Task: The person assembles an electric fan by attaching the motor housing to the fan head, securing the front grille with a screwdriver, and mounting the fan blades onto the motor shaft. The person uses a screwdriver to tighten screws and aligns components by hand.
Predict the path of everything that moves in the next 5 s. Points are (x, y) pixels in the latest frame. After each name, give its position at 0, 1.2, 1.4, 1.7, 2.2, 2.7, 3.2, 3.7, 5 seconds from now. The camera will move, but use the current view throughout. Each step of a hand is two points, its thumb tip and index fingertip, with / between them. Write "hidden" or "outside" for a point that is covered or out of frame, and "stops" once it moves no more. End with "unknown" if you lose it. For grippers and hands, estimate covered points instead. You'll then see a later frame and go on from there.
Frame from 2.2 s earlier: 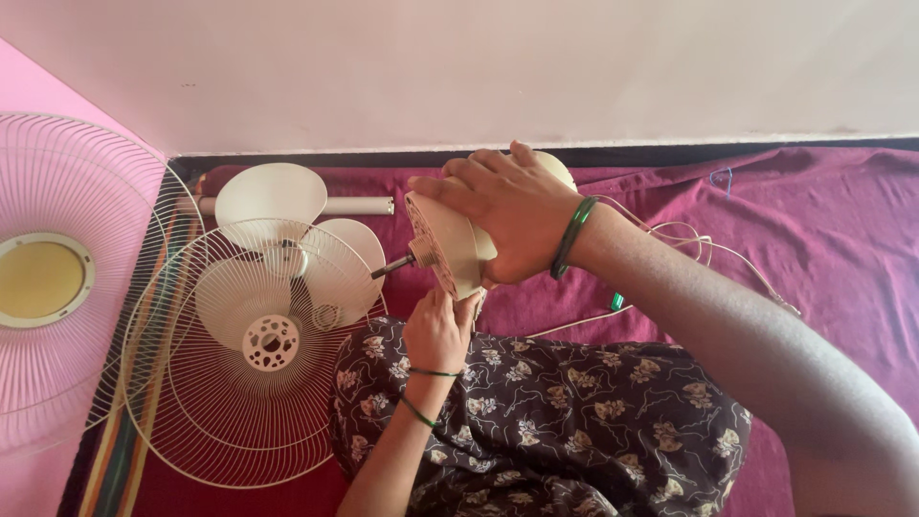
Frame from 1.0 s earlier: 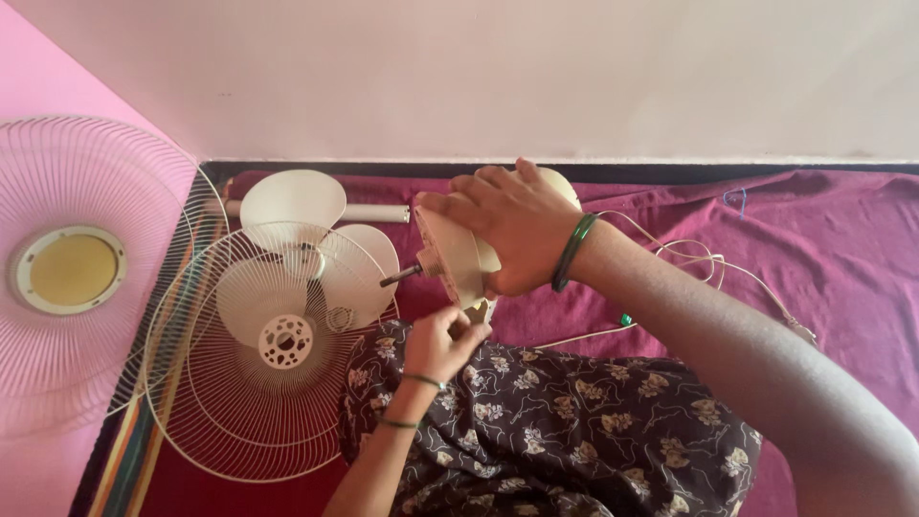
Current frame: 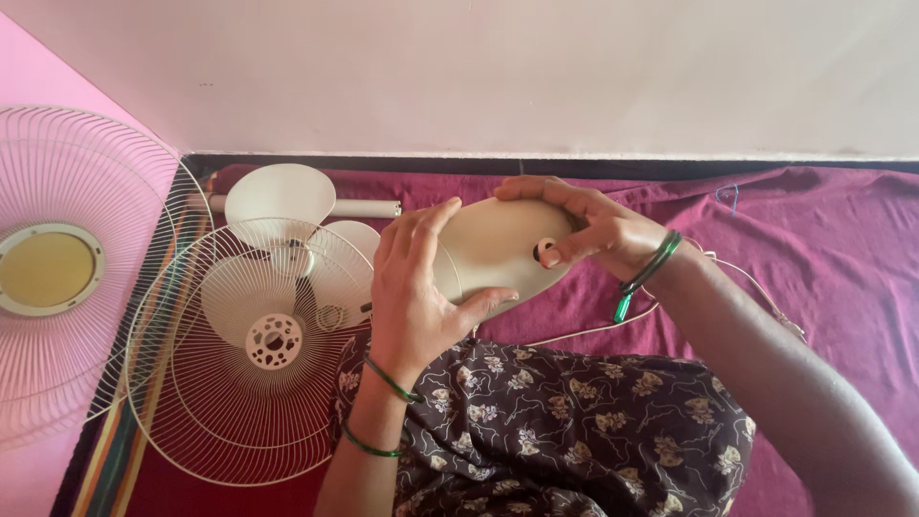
cream fan motor unit with switch column: (495, 253) (524, 225) (521, 227) (505, 245) (469, 256) (483, 293) (503, 297) stops
left hand: (515, 292)/(455, 201) (531, 241)/(501, 172) (541, 265)/(503, 179) (482, 229)/(493, 155) (403, 242)/(451, 227) (422, 302)/(446, 276) (454, 293)/(438, 297) (445, 290)/(426, 289) (463, 291)/(432, 287)
right hand: (547, 260)/(505, 194) (480, 310)/(492, 263) (477, 309)/(477, 287) (479, 306)/(481, 299) (524, 282)/(521, 269) (535, 292)/(497, 282) (522, 302)/(512, 281) (596, 262)/(597, 230) (622, 289)/(612, 247)

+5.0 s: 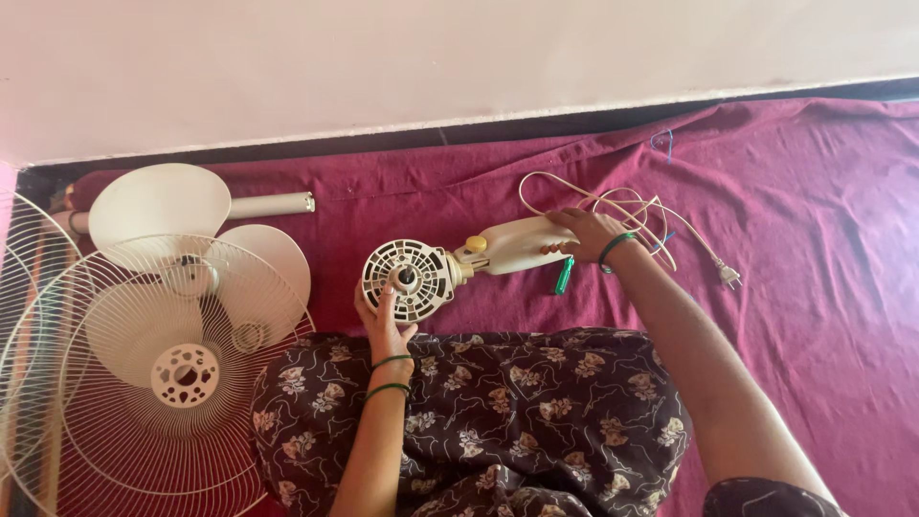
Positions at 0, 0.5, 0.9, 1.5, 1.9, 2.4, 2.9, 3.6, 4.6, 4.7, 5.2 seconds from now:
right hand: (561, 252)/(547, 210) (553, 249)/(549, 211) (542, 254)/(548, 212) (571, 252)/(548, 211) (556, 248)/(547, 211) (546, 252)/(552, 212) (542, 250)/(552, 211) (561, 251)/(551, 210) (543, 256)/(556, 216) (543, 255)/(556, 215) (565, 250)/(548, 207)

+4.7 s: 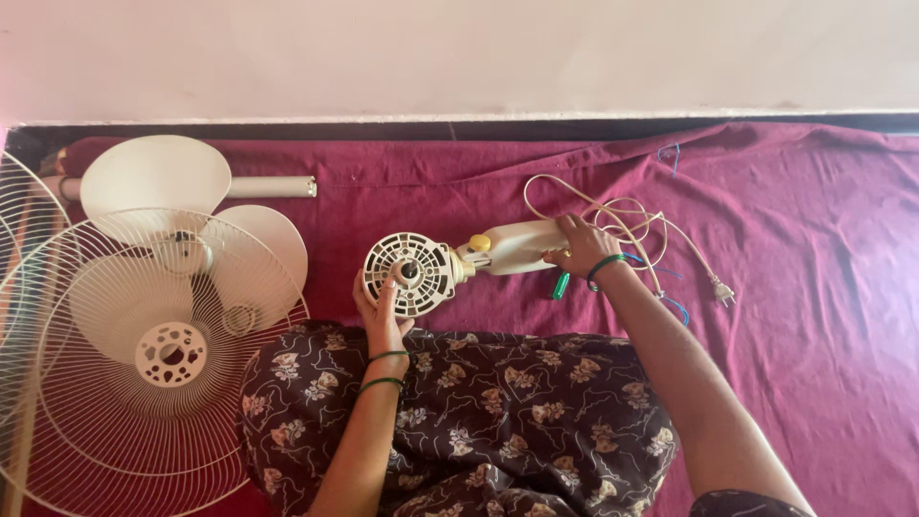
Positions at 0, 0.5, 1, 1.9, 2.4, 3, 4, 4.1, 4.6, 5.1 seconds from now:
cream fan motor unit with switch column: (437, 270) (432, 271) (429, 269) (432, 271) (430, 273) (431, 273) (430, 269) (431, 270) (446, 254) (446, 240)
left hand: (389, 279)/(363, 271) (385, 280)/(358, 272) (381, 279)/(355, 272) (383, 279)/(357, 272) (383, 280)/(357, 273) (381, 282)/(355, 274) (380, 280)/(353, 272) (380, 280)/(351, 272) (397, 261)/(372, 252) (405, 235)/(375, 229)
right hand: (547, 258)/(563, 219) (570, 255)/(556, 210) (551, 255)/(551, 211) (542, 261)/(548, 213) (571, 258)/(550, 214) (556, 256)/(551, 214) (542, 266)/(555, 208) (541, 262)/(563, 201) (532, 280)/(540, 246) (641, 284)/(650, 253)

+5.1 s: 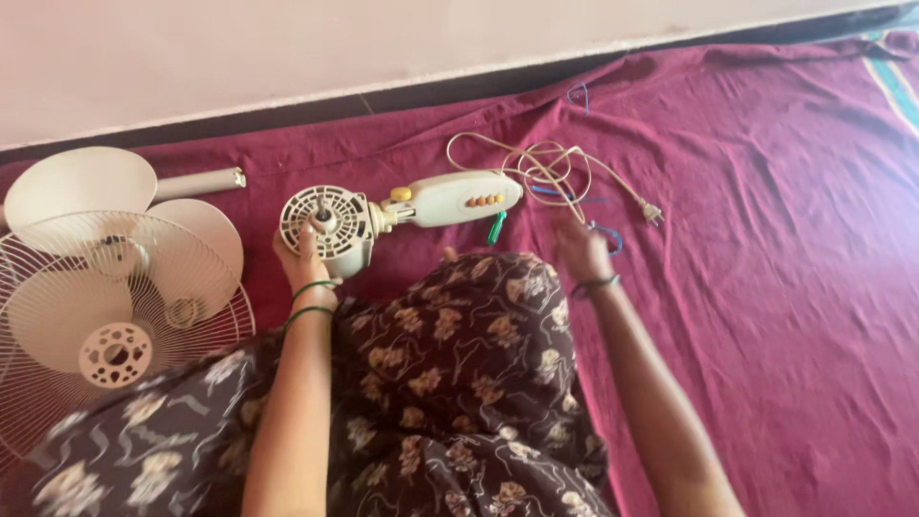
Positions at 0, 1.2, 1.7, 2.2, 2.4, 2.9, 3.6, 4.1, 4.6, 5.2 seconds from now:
cream fan motor unit with switch column: (355, 223) (349, 240) (321, 246) (325, 248) (324, 247) (320, 248) (301, 254) (301, 253) (299, 255) (326, 243)
green-handled screwdriver: (497, 225) (519, 240) (344, 230) (344, 233) (344, 231) (344, 239) (320, 250) (320, 250) (328, 239) (344, 270)
left hand: (306, 220)/(283, 222) (339, 259)/(289, 222) (340, 276)/(274, 230) stops
right hand: (551, 238)/(555, 208) (522, 259)/(517, 233) (314, 227)/(310, 218) (324, 228)/(312, 222) (328, 226)/(312, 218) (309, 225)/(328, 221) (294, 249)/(290, 240) (300, 250)/(289, 243) (274, 238)/(301, 234) (313, 274)/(318, 266)

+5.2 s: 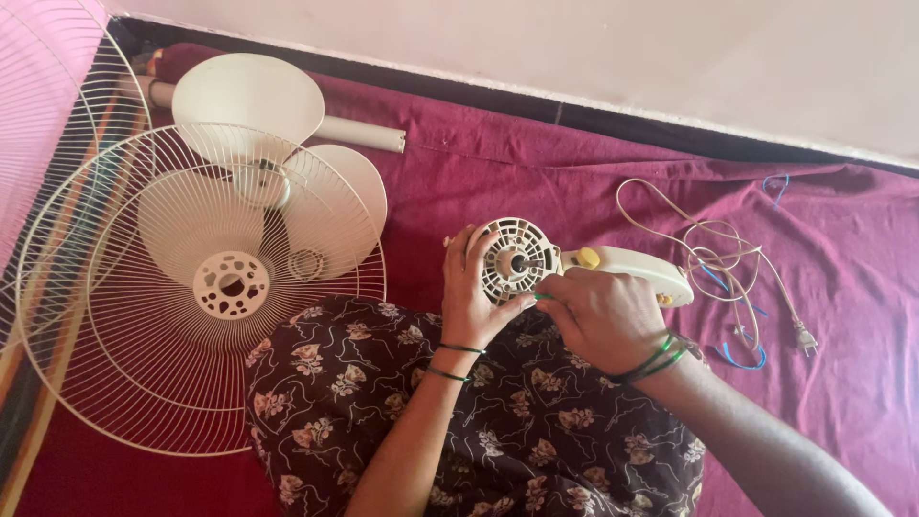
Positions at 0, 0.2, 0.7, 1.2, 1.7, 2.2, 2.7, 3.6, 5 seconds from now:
cream fan motor unit with switch column: (536, 261) (535, 261) (530, 260) (533, 263) (533, 263) (534, 265) (535, 264) (546, 269) (506, 262)
green-handled screwdriver: (540, 294) (538, 292) (534, 285) (577, 277) (570, 274) (566, 277) (567, 270) (712, 377) hidden
left hand: (533, 299)/(493, 231) (532, 299)/(494, 233) (535, 300)/(494, 233) (535, 298)/(494, 234) (534, 299)/(493, 234) (536, 300)/(495, 235) (536, 300)/(494, 235) (536, 285)/(498, 233) (360, 273)/(405, 267)
right hand: (543, 303)/(543, 293) (540, 300)/(541, 291) (537, 292)/(545, 287) (581, 283)/(582, 271) (571, 279)/(571, 269) (568, 283)/(565, 271) (567, 257)/(571, 256) (725, 377)/(711, 361) (504, 256)/(502, 245)

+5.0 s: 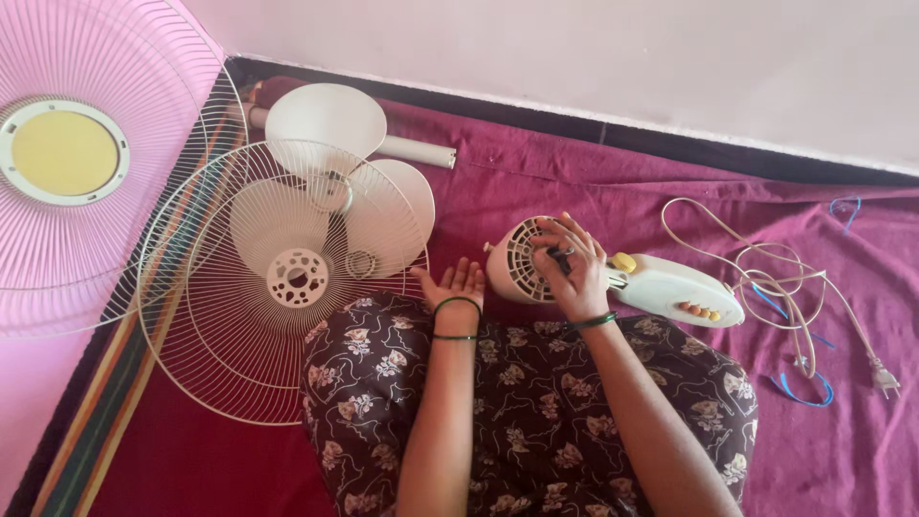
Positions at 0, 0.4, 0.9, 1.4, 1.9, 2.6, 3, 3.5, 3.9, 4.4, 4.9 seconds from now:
cream fan motor unit with switch column: (543, 263) (543, 265) (557, 260) (558, 263) (550, 267) (559, 268) (558, 265) (576, 275) stops
white wire rear grille with perforated hub: (297, 279) (300, 273) (347, 172) (532, 159) (610, 245) (576, 275) (574, 270) (555, 264) (571, 279) (554, 279) (551, 277)
left hand: (411, 270)/(454, 269) (411, 261)/(414, 247) (475, 220)/(478, 191) (541, 365)/(526, 314) (521, 427)/(517, 363) (472, 424)/(479, 364) (472, 414)/(479, 367) (457, 412)/(463, 360) (482, 430)/(470, 378) (570, 497)/(563, 440) (414, 190)/(367, 126)
right hand: (536, 254)/(535, 244) (542, 253)/(537, 244) (544, 254)/(541, 242) (544, 275)/(555, 234) (572, 258)/(565, 238) (613, 256)/(596, 239) (641, 257)/(622, 239) (802, 267)/(769, 220) (719, 253)/(711, 217) (686, 234)/(697, 186) (674, 229)/(686, 181)

